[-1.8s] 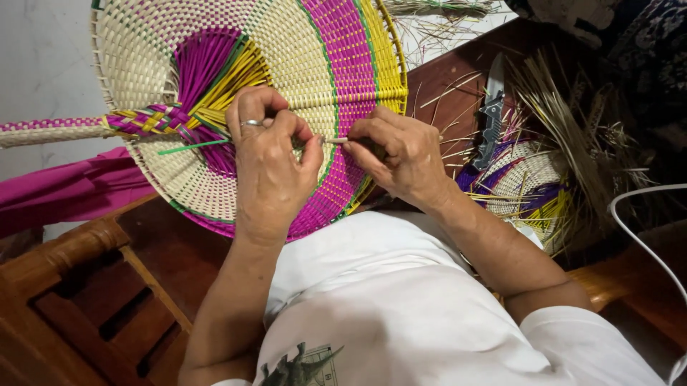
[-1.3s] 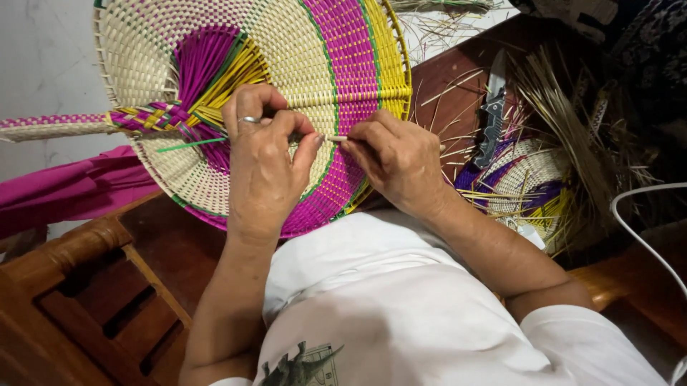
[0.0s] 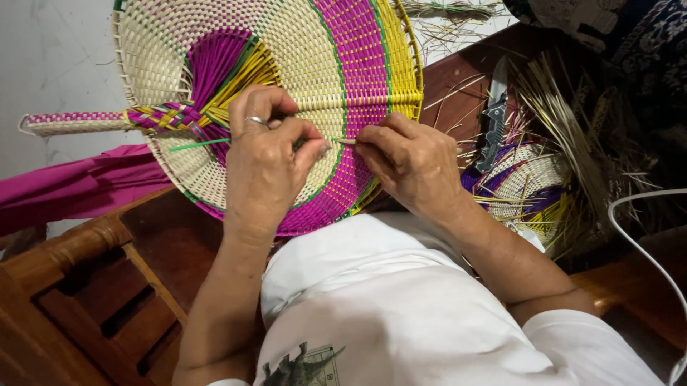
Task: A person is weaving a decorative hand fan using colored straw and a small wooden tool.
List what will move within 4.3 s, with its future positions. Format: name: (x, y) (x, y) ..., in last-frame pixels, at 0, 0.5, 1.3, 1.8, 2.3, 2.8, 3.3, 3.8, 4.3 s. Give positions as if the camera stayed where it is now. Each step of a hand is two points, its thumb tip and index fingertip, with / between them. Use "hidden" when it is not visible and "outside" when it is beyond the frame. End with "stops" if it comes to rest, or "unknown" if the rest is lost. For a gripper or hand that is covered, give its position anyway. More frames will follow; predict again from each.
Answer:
round woven straw hand fan: (268, 94) (270, 94) (269, 94) (275, 93) (264, 96) (247, 108) (254, 97) (261, 89) (256, 103)
small pointed wooden tool: (347, 142) (339, 140) (397, 133) (409, 137) (397, 138) (397, 140) (393, 151) (361, 194) (310, 100)
thin green straw strand: (220, 142) (217, 144) (330, 142) (329, 146) (309, 152) (242, 165) (273, 168) (241, 173) (241, 173)
left hand: (333, 144)/(310, 141) (326, 142)/(308, 139) (311, 134)/(306, 130) (307, 139)/(317, 127) (318, 136)/(305, 105) (258, 146)/(240, 134) (250, 124)/(233, 128) (166, 129)/(55, 138) (144, 135)/(120, 100)
right hand: (358, 143)/(360, 138) (336, 146)/(353, 138) (409, 144)/(409, 145) (413, 149)/(411, 151) (390, 150)/(396, 136) (394, 157)/(399, 161) (399, 172)/(399, 171) (361, 199)/(360, 196) (324, 104)/(317, 97)

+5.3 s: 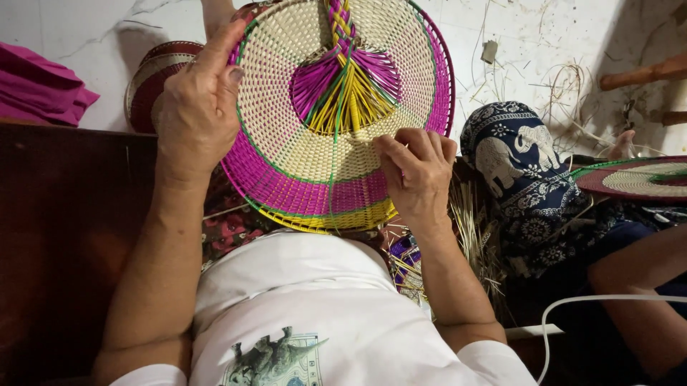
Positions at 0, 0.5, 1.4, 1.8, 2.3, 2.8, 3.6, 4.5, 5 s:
small pointed wooden tool: (367, 143) (363, 141) (363, 142) (361, 142) (361, 143) (362, 144) (359, 144) (366, 154) (320, 215)
left hand: (234, 68)/(238, 23) (234, 56)/(253, 50) (315, 136)/(324, 130) (296, 126)/(320, 134) (310, 131)/(322, 135) (294, 126)/(320, 134) (291, 126)/(320, 136) (295, 131)/(319, 136) (264, 57)/(227, 25)
right hand: (376, 146)/(377, 141) (375, 144)/(377, 141) (377, 145)/(376, 140) (376, 146)/(375, 141) (377, 146)/(375, 142) (378, 146)/(374, 143) (375, 149)/(375, 145) (377, 157)/(379, 154) (334, 216)/(340, 211)

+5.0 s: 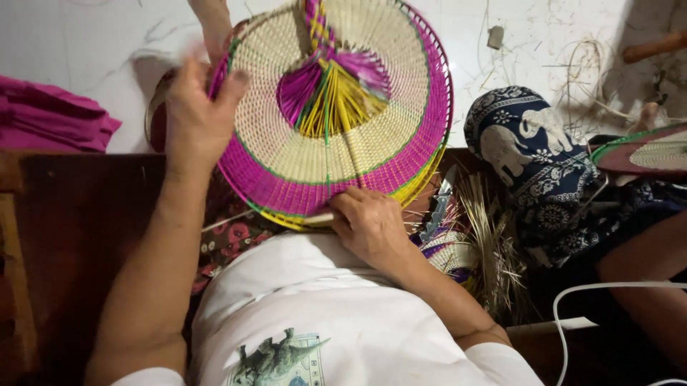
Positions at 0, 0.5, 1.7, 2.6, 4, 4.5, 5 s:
round woven straw hand fan: (333, 109) (232, 66) (315, 117) (338, 111) (321, 108) stops
small pointed wooden tool: (319, 219) hidden hidden (398, 207) (344, 171) stops
thin green straw strand: (326, 150) hidden (264, 159) (205, 140) (202, 155) stops
left hand: (247, 73)/(210, 47) (110, 120)/(113, 114) (231, 177)/(236, 181) (305, 144)/(297, 148) (284, 152)/(277, 159) (286, 148)/(279, 157) (296, 151)/(288, 155)
right hand: (332, 218)/(338, 212) (585, 326)/(566, 308) (424, 115)/(440, 111) (390, 206)/(403, 209) (358, 160)/(342, 146) (354, 164)/(340, 140) (353, 164)/(341, 141)

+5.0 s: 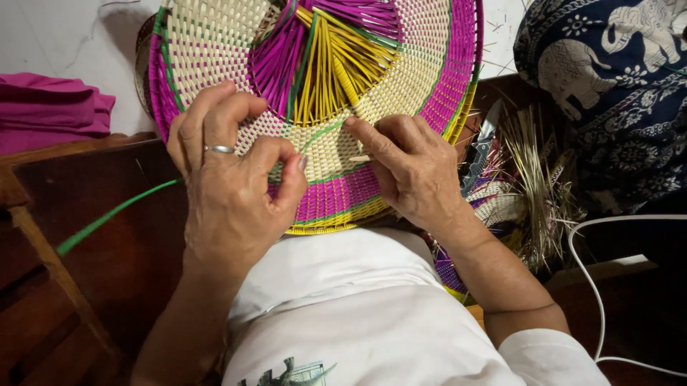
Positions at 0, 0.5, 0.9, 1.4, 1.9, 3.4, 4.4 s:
small pointed wooden tool: (360, 159) (372, 164) (372, 163) (367, 162) (362, 159) (364, 160) (377, 160)
thin green straw strand: (172, 183) (183, 179) (182, 174) (183, 175) (183, 178) (326, 131) (135, 165)
left hand: (294, 153)/(284, 164) (298, 143)/(293, 159) (299, 146)/(293, 161) (299, 146)/(292, 158) (299, 144)/(292, 156) (299, 122)/(297, 144) (283, 144)/(275, 145)
right hand: (372, 147)/(353, 123) (388, 143)/(366, 131) (389, 142)/(366, 132) (381, 143)/(359, 129) (376, 146)/(354, 125) (378, 144)/(353, 126) (388, 149)/(363, 129)

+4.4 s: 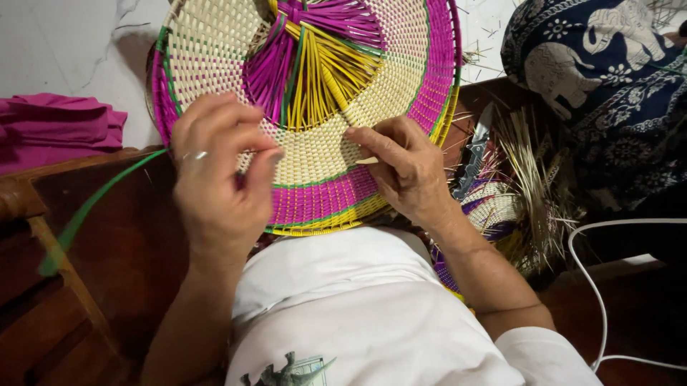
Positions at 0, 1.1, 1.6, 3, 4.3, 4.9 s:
round woven straw hand fan: (307, 91) (300, 104) stops
small pointed wooden tool: (367, 161) (352, 140) (342, 132) (347, 132) (330, 139) (323, 142)
thin green straw strand: (140, 164) hidden hidden hidden hidden (136, 239)
left hand: (273, 144)/(267, 146) (183, 162)/(182, 165) (189, 160)/(186, 162) stops
right hand: (378, 150)/(352, 131) (372, 152)/(361, 144) (376, 134)/(356, 134) (378, 133)/(361, 135) (363, 142)/(344, 143) (357, 144)/(334, 144)

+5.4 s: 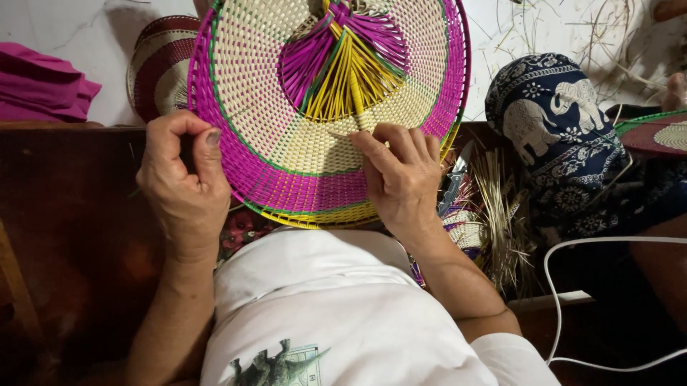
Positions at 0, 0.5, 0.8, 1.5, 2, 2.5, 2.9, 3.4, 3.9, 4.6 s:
small pointed wooden tool: (339, 132) (341, 132) (342, 133) (345, 134) (353, 133) (353, 145) (357, 158) (357, 134) (357, 138) (358, 152)
right hand: (368, 143)/(352, 136) (367, 145)/(352, 138) (369, 145)/(354, 139) (371, 146)/(357, 141) (380, 144)/(368, 140) (376, 154)/(367, 152) (379, 169)/(370, 166) (383, 144)/(370, 143) (382, 146)/(370, 146) (379, 162)/(371, 160)

